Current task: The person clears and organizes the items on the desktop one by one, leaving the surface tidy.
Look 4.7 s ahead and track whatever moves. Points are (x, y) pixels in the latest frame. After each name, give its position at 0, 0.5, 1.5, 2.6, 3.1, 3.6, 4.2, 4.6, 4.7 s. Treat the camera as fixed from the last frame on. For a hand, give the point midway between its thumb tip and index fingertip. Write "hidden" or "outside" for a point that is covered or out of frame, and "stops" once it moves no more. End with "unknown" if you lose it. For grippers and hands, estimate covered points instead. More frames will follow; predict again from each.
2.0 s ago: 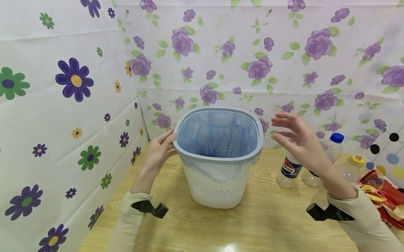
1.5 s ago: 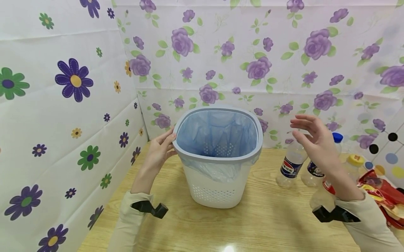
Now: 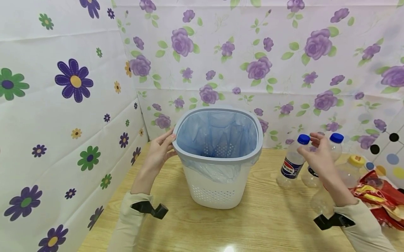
Pepsi bottle with blue cap: (293, 163) (293, 163) (292, 163) (289, 148) (292, 142) (296, 137) (300, 132) (306, 123) (306, 122)
right hand: (300, 139) (297, 143) (292, 148) (294, 138) (299, 135) (305, 133) (311, 128) (318, 121) (319, 120)

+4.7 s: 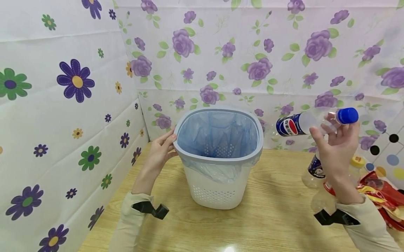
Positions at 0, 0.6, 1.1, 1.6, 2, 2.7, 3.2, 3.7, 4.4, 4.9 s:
Pepsi bottle with blue cap: (306, 122) (314, 111) (314, 106) (306, 108) (290, 115) (267, 123) (227, 149) hidden hidden hidden
right hand: (319, 120) (331, 109) (331, 104) (325, 103) (310, 104) (282, 110) (277, 113) (286, 119) (308, 128) (338, 128)

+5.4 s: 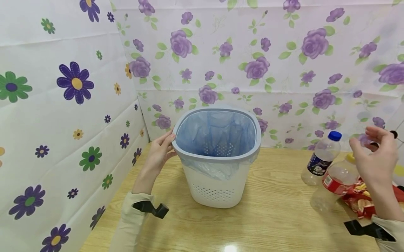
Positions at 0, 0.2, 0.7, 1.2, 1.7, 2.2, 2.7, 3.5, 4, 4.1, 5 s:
red-label bottle with yellow cap: (336, 182) (336, 182) (336, 182) (336, 182) (332, 175) (325, 167) (321, 159) (315, 149) (312, 143) (309, 142) (303, 132)
right hand: (354, 132) (349, 139) (335, 157) (330, 166) (327, 160) (322, 152) (319, 145) (316, 138) (311, 132) (308, 132) (304, 123)

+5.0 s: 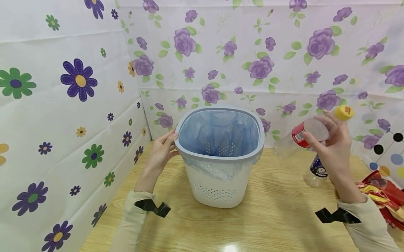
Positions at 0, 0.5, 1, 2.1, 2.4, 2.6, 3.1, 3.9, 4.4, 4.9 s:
red-label bottle with yellow cap: (309, 133) (310, 125) (313, 111) (264, 112) (253, 123) (206, 128) stops
right hand: (309, 124) (311, 114) (316, 98) (266, 103) (257, 107) (260, 107) (280, 115) (320, 123) (337, 124) (336, 131)

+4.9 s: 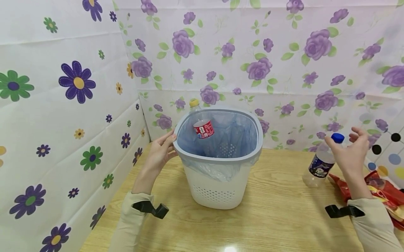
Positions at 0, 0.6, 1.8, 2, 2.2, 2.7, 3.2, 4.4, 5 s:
dark-blue-label bottle with blue cap: (323, 161) (323, 160) (317, 151) (316, 149) (315, 148) (315, 145) (312, 144) (310, 135) (313, 128)
right hand: (333, 131) (327, 141) (319, 136) (319, 135) (319, 133) (318, 131) (315, 131) (318, 120) (326, 113)

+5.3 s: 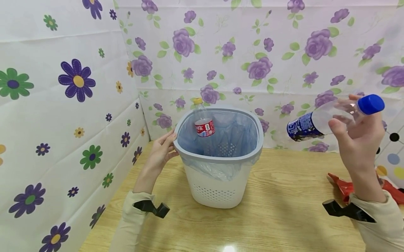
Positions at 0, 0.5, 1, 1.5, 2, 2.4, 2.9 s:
dark-blue-label bottle with blue cap: (320, 122) (325, 113) (321, 110) (277, 118) (239, 151) stops
right hand: (332, 108) (342, 101) (340, 103) (292, 111) (267, 119) (277, 127) (291, 131)

